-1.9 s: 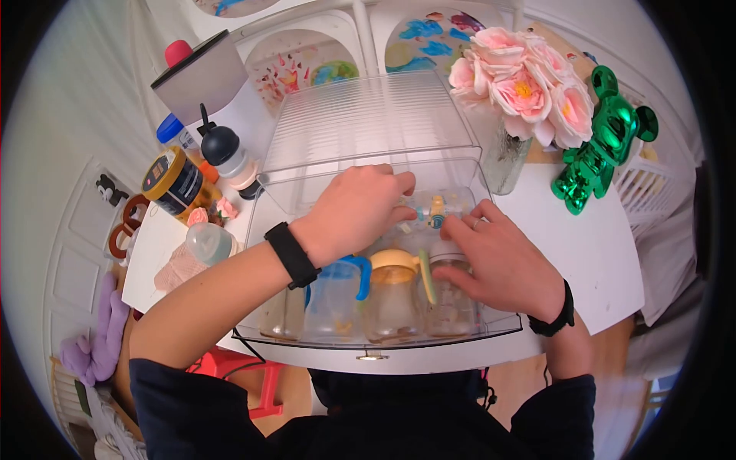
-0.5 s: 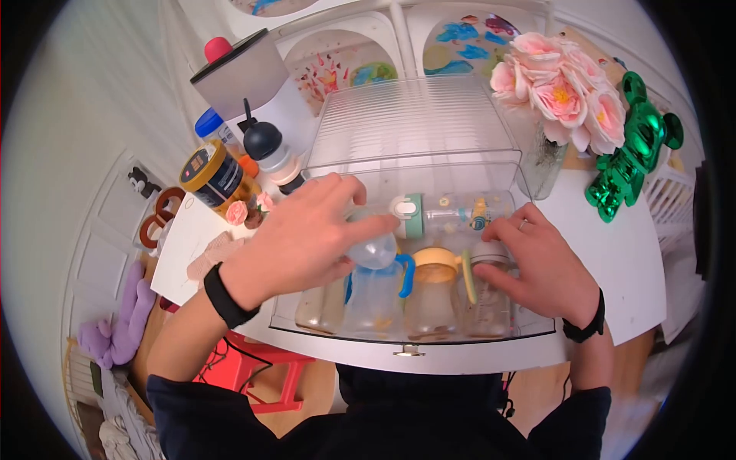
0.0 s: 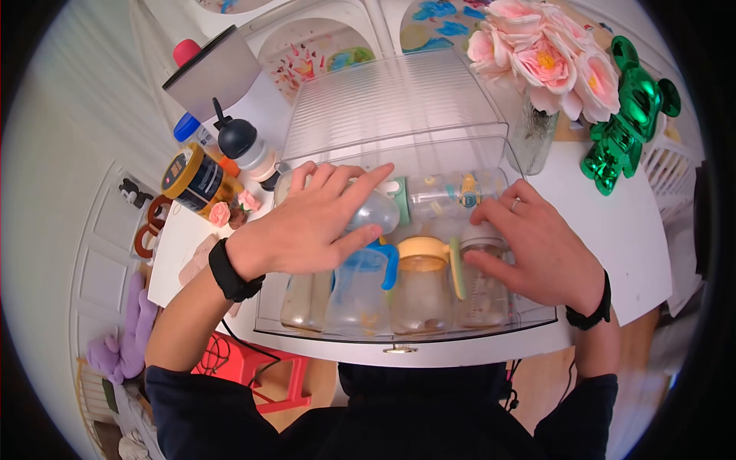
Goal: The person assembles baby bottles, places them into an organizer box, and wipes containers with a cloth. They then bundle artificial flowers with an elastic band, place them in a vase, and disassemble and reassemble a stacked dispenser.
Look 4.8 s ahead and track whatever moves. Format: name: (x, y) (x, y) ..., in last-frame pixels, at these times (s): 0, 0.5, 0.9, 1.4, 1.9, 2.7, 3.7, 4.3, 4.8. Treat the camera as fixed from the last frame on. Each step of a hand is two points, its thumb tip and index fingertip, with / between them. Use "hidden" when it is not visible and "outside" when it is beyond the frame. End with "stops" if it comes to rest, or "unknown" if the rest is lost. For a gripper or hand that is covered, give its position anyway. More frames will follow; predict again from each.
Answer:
baby bottle with pale blue collar: (351, 207) (351, 207) (352, 208) (347, 210) (349, 206) (335, 153) stops
clear plastic organizer box with drawer: (399, 193) (399, 193) (399, 193) (399, 193) (399, 193) (394, 198) (395, 187) (392, 171) (384, 170)
left hand: (370, 232)/(388, 170) (371, 235)/(381, 192) (367, 243)/(380, 191) (382, 255)/(380, 186) (378, 263)/(379, 177) (321, 160)/(315, 142) (320, 156)/(313, 146) (328, 173)/(312, 148) (334, 177)/(312, 149)
right hand: (478, 256)/(488, 225) (476, 259)/(483, 226) (475, 260)/(481, 225) (475, 261)/(482, 226) (475, 258)/(481, 223) (421, 356)/(440, 326) (437, 328)/(462, 314) (424, 291)/(444, 254) (427, 251)/(391, 140)

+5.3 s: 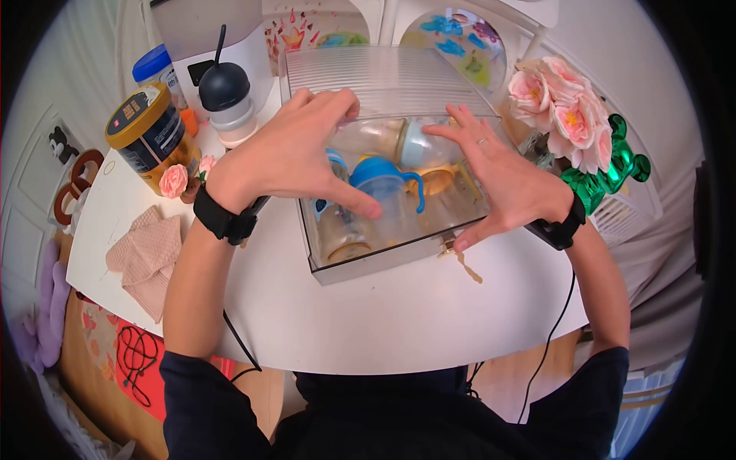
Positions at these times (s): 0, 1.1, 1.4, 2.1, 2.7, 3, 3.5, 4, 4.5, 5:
clear plastic organizer box with drawer: (391, 161) (394, 151) (395, 150) (400, 152) (399, 151) (398, 148) (397, 140) (399, 128) (398, 119) (387, 119)
left hand: (363, 214)/(351, 122) (371, 213)/(361, 114) (358, 233)/(358, 108) (332, 249)/(385, 154) (367, 256)/(401, 145) (377, 254)/(395, 145) (368, 215)/(383, 144) (360, 173)/(350, 115) (362, 148)/(344, 114) (316, 153)/(303, 113)
right hand: (458, 246)/(434, 129) (452, 225)/(430, 139) (451, 229)/(431, 138) (457, 146)/(447, 115) (430, 126)/(429, 115) (436, 125)/(434, 119) (449, 123)/(446, 118) (449, 128)/(450, 121) (442, 133)/(456, 120) (451, 165)/(465, 127)

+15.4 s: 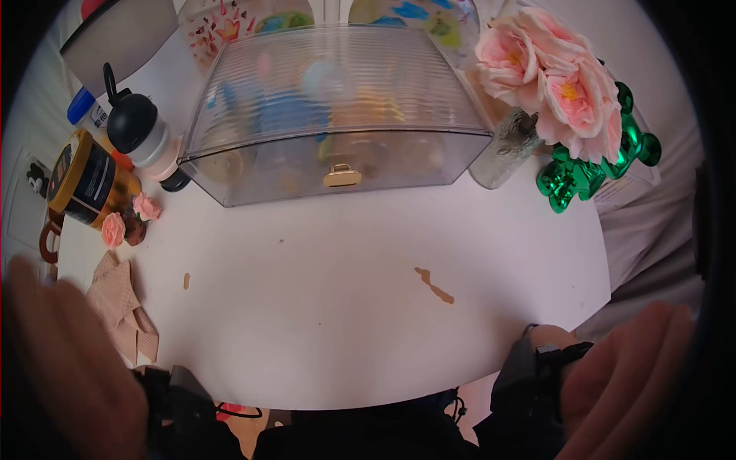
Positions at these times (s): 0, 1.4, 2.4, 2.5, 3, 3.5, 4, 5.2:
right hand: (598, 422)/(621, 385) (602, 408)/(615, 374) (605, 405)/(613, 375) (610, 402)/(614, 375) (612, 401)/(614, 375) (609, 400)/(606, 380) (617, 388)/(610, 367) (613, 401)/(596, 383)

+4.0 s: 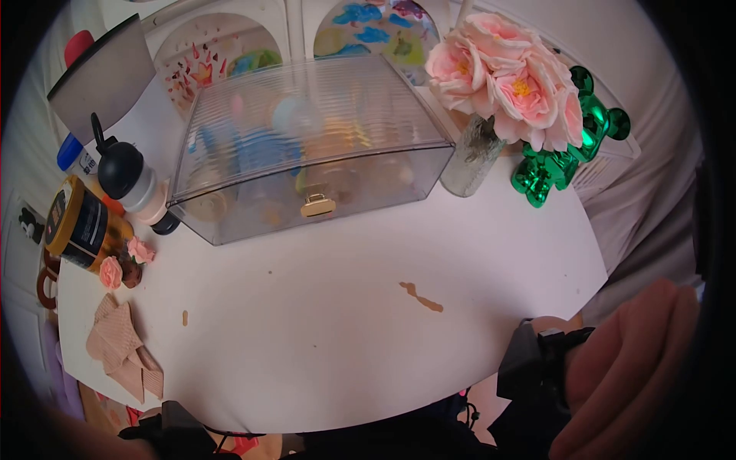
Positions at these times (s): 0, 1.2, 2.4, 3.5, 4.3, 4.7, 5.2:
bouquet of pink artificial flowers: (507, 79) (507, 79) (520, 81) (531, 52) (597, 18) (454, 59) (378, 84)
right hand: (609, 357)/(597, 339) (606, 371)/(584, 357) (506, 144)/(508, 135) (510, 83)/(516, 67) (574, 80)/(582, 46) (413, 163)/(420, 95) (392, 188)/(385, 136)

